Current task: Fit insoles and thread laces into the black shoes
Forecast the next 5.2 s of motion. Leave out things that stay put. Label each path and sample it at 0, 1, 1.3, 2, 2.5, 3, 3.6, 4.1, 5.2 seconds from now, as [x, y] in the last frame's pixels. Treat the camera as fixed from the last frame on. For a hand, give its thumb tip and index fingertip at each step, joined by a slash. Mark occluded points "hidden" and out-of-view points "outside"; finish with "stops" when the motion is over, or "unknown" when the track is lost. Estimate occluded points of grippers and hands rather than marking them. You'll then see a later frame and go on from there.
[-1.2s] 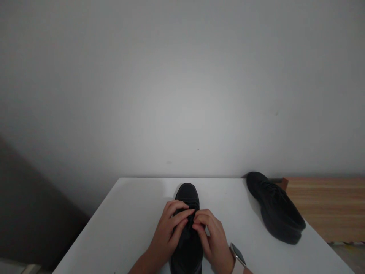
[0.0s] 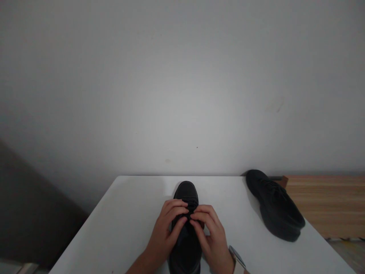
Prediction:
left hand: [184, 217]/[189, 214] [183, 218]/[190, 216] [181, 217]/[187, 218] [180, 220]/[181, 229] [144, 203]/[161, 213] [178, 210]/[172, 217] [179, 211]/[176, 211] [180, 213]/[176, 212] [181, 213]/[178, 218]
right hand: [196, 221]/[190, 220] [204, 234]/[196, 227] [194, 224]/[190, 217] [202, 217]/[198, 218] [217, 222]/[209, 220] [213, 194]/[206, 211] [199, 212]/[203, 213] [199, 211]/[201, 210] [198, 209]/[201, 215]

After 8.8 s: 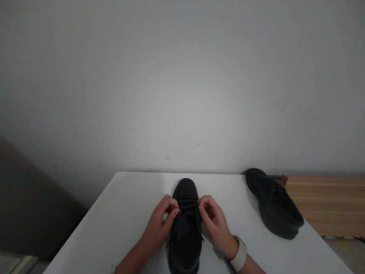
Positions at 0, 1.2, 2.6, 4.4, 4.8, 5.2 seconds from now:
left hand: [177, 207]/[178, 214] [178, 208]/[178, 213] [177, 207]/[176, 210] [175, 206]/[174, 210] [171, 202]/[169, 212] [163, 209]/[172, 226]
right hand: [200, 205]/[200, 211] [200, 206]/[200, 211] [201, 207]/[198, 208] [204, 204]/[201, 205] [214, 203]/[207, 210] [221, 207]/[212, 222]

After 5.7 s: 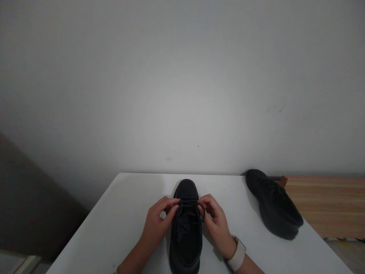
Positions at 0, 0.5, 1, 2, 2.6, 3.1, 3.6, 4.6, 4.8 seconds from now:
left hand: [177, 205]/[181, 203] [177, 207]/[181, 208] [177, 207]/[179, 207] [177, 205]/[177, 207] [177, 205]/[176, 209] [177, 205]/[175, 209] [178, 204]/[175, 208] [177, 203]/[175, 207] [169, 199]/[167, 202]
right hand: [199, 205]/[198, 206] [200, 206]/[199, 208] [201, 205]/[198, 208] [201, 205]/[199, 205] [201, 204]/[200, 207] [202, 204]/[200, 207] [202, 203]/[199, 204] [202, 202]/[200, 206] [211, 197]/[207, 201]

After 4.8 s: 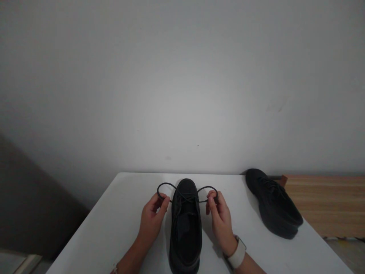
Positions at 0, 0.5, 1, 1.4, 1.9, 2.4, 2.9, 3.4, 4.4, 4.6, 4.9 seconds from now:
left hand: [169, 198]/[167, 201] [167, 208]/[174, 207] [164, 214]/[174, 219] [175, 202]/[179, 201] [176, 201]/[178, 203] [176, 201]/[178, 203] [175, 200]/[175, 203] stops
right hand: [210, 196]/[207, 200] [221, 208]/[213, 206] [217, 234]/[204, 221] [200, 201]/[197, 201] [200, 201]/[198, 205] [200, 201]/[198, 204] [201, 201]/[200, 205] [205, 200]/[204, 204] [202, 200]/[201, 201] stops

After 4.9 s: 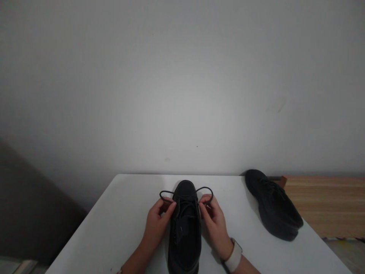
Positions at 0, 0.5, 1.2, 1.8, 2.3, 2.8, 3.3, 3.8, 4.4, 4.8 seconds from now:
left hand: [174, 202]/[173, 204] [172, 201]/[171, 203] [162, 196]/[160, 198] [138, 235]/[159, 240] [170, 197]/[172, 196] [175, 201]/[177, 200] stops
right hand: [202, 202]/[202, 203] [204, 200]/[203, 202] [218, 196]/[215, 199] [227, 228]/[211, 228] [208, 196]/[205, 196] [199, 199]/[197, 200] [200, 200]/[198, 200] [198, 200]/[197, 201] stops

